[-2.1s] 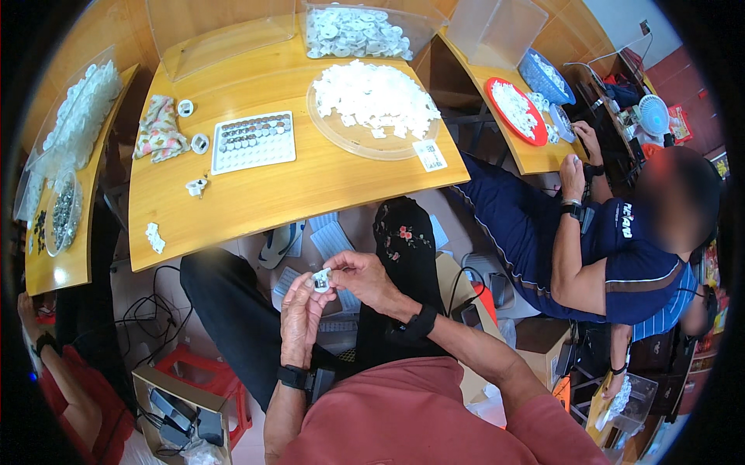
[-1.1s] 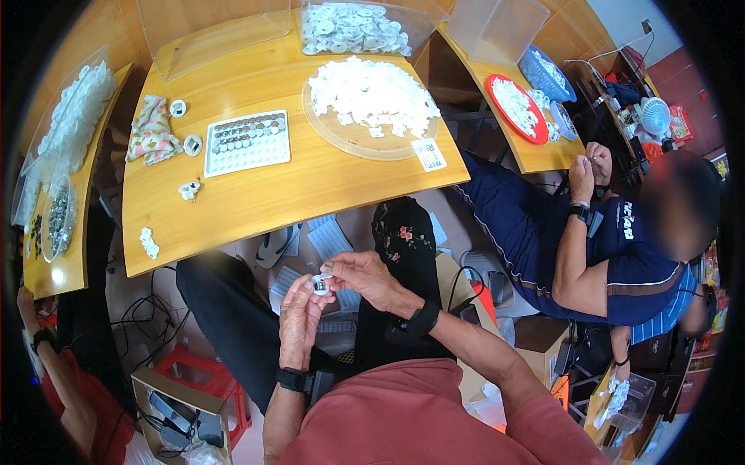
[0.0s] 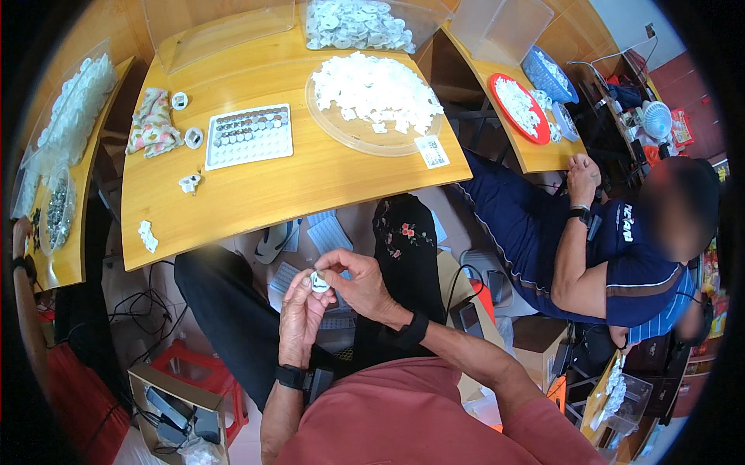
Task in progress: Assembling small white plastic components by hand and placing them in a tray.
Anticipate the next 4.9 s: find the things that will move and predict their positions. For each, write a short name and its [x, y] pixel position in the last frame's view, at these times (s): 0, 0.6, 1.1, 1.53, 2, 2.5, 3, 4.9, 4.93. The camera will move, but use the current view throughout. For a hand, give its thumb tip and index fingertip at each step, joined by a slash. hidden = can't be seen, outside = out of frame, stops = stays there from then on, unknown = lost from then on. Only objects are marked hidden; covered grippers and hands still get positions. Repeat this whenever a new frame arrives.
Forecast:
round white plastic housing: [189, 184] [189, 184] [189, 184] [189, 184] [189, 184] [189, 184] [189, 184] [176, 204] [178, 203]
left hand: [306, 279]/[314, 269] [304, 281]/[312, 273] [306, 280]/[316, 275] [318, 285]/[324, 274] [324, 289]/[328, 274] [321, 292]/[326, 277] [316, 297]/[324, 276] [332, 292]/[339, 283] [331, 291]/[339, 282]
right hand: [323, 275]/[321, 267] [323, 283]/[322, 279] [326, 281]/[327, 274] [329, 277]/[329, 269] [322, 281]/[324, 276] [326, 284]/[325, 281] [322, 281]/[323, 282] [205, 208]/[201, 202] [209, 209]/[203, 203]

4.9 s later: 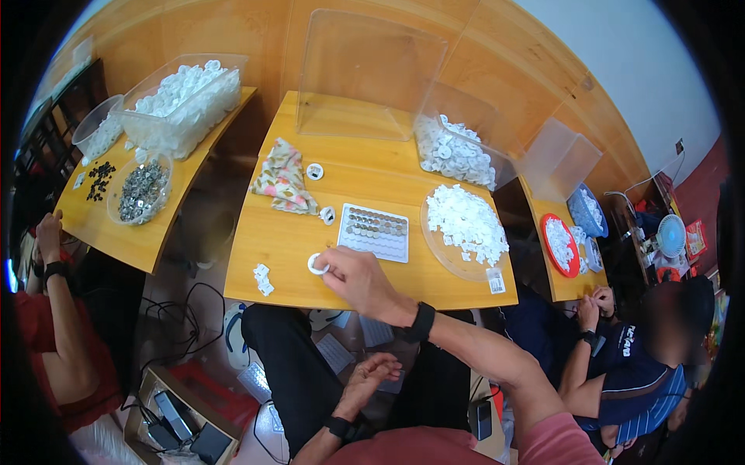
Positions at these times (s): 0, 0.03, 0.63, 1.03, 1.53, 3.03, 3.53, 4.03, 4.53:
round white plastic housing: [318, 264] [321, 264] [356, 323] [361, 316] [187, 249] [144, 233] hidden hidden hidden
round white plastic housing: [314, 172] [314, 172] [314, 172] [314, 172] [314, 172] [314, 172] [314, 168] [352, 253] [394, 317]
left hand: [388, 366]/[394, 360] [388, 365]/[394, 360] [340, 325]/[348, 314] [340, 316]/[344, 303] [180, 252]/[189, 246] [304, 297]/[307, 289] [362, 351]/[365, 349] [341, 302]/[351, 293] [376, 315]/[383, 309]
right hand: [327, 273]/[326, 266] [331, 275]/[328, 269] [364, 330]/[358, 324] [365, 333]/[360, 305] [385, 335]/[382, 312] [361, 197]/[356, 184] [326, 182]/[314, 169] [360, 256]/[353, 244] [396, 312]/[391, 306]

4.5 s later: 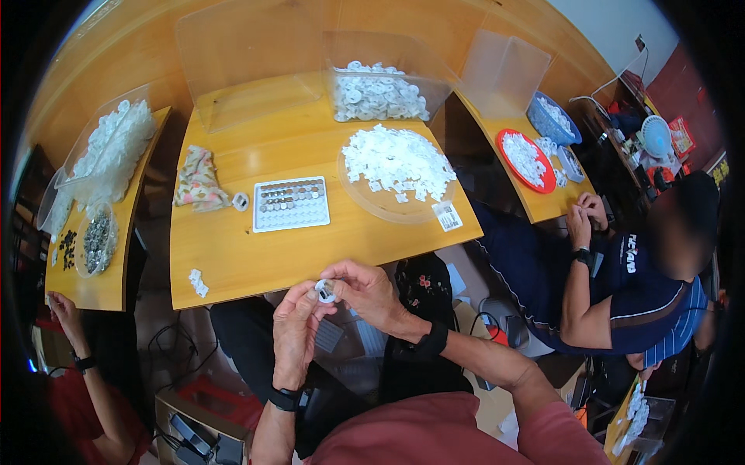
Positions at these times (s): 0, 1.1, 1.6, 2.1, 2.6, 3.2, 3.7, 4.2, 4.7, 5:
round white plastic housing: [326, 292] [325, 309] [309, 310] [304, 309] [307, 306] [324, 312] stops
silver button cell battery: hidden hidden hidden [295, 207] [312, 286] [337, 303] stops
left hand: [310, 293]/[320, 284] [316, 307]/[325, 297] [301, 309]/[314, 299] [296, 308]/[309, 298] [296, 306]/[309, 296] [311, 311]/[320, 301] stops
right hand: [331, 285]/[326, 280] [318, 196]/[313, 194] [299, 206]/[298, 203] [301, 211]/[295, 204] [321, 285]/[314, 280] [343, 302]/[336, 299] [336, 308]/[332, 305] [336, 304]/[333, 301] [337, 303]/[333, 298] [342, 305]/[333, 303]

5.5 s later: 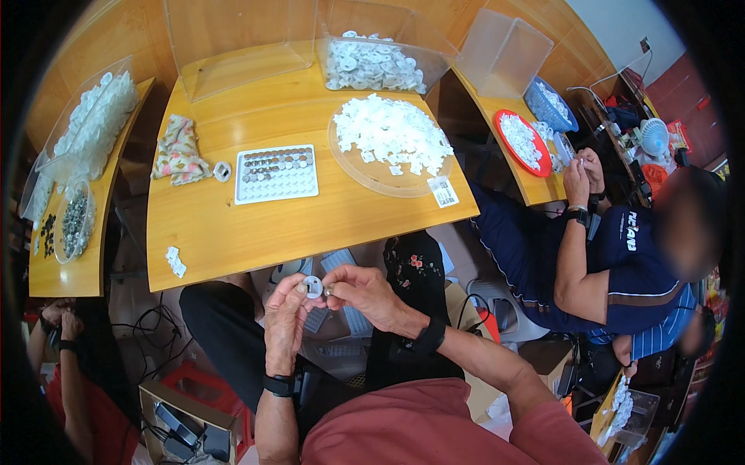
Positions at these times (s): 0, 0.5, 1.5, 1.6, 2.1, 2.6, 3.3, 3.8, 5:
round white plastic housing: [312, 287] [314, 287] [316, 285] [316, 285] [317, 285] [318, 284] [321, 291] [324, 290] [330, 292]
left hand: [300, 285]/[307, 276] [301, 286]/[308, 277] [311, 287]/[315, 278] [319, 290]/[317, 282] [316, 288]/[317, 280] [322, 290]/[320, 284] [308, 287]/[316, 280] [308, 286]/[319, 281] [315, 288]/[326, 282]
right hand: [332, 288]/[324, 287] [337, 293]/[328, 289] [328, 286]/[326, 282] [329, 289]/[325, 284] [336, 285]/[326, 282] [327, 286]/[324, 283] [331, 293]/[332, 287] [331, 285]/[330, 281] [278, 177]/[277, 173]

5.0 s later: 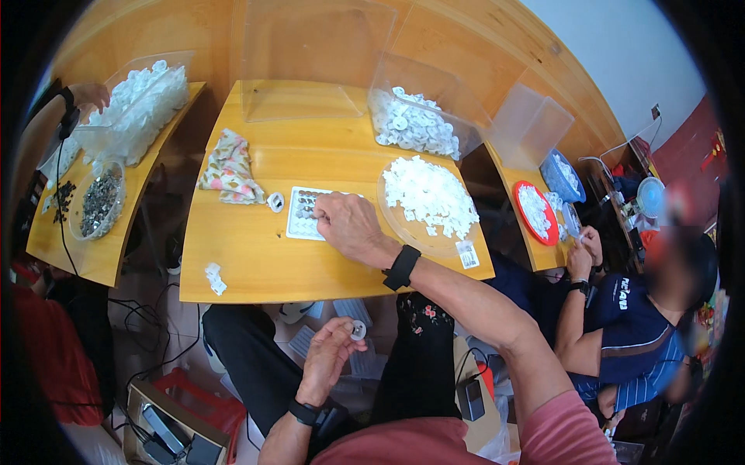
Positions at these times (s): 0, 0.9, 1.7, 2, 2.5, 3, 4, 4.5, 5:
silver button cell battery: [314, 213] [368, 330] [361, 328] [359, 328] [356, 328] [353, 327] [356, 328] hidden hidden
right hand: [326, 216]/[325, 213] [375, 327]/[367, 326] [370, 331]/[371, 328] [365, 339]/[366, 332] [357, 342]/[364, 334] [359, 327]/[360, 325] [363, 328]/[364, 320] [361, 335]/[362, 322] [365, 336]/[368, 326]

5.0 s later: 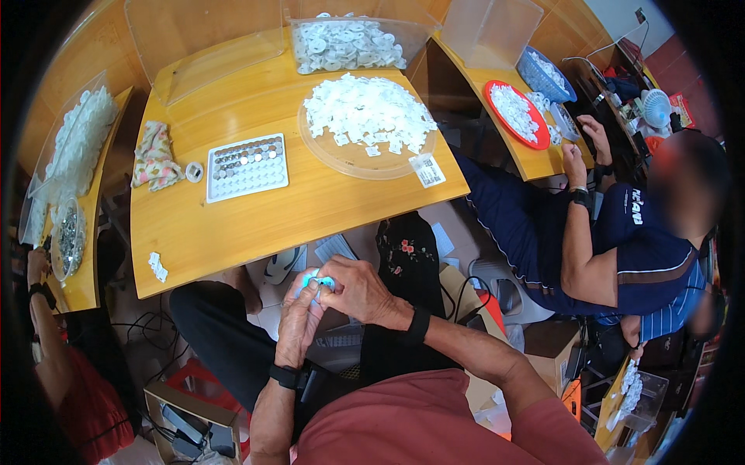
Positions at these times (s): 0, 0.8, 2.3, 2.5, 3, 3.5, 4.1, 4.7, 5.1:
round white plastic housing: [317, 281] [314, 283] [315, 294] [323, 297] [325, 296] [325, 293] [313, 290] stops
small white plastic cover: hidden hidden hidden hidden [371, 155] [365, 153] [329, 283] [328, 284] [324, 287]
left hand: [311, 282]/[319, 270] [302, 282]/[311, 274] [300, 289]/[309, 287] [309, 291]/[318, 287] [311, 290]/[321, 284] [309, 289]/[318, 285] [299, 287]/[309, 283] stops
right hand: [326, 288]/[328, 277] [321, 299]/[319, 282] [343, 282]/[336, 271] [384, 162]/[376, 153] [379, 154]/[376, 152] [372, 153]/[370, 152] [334, 283]/[323, 277] [335, 283]/[330, 274] [333, 285]/[326, 279]

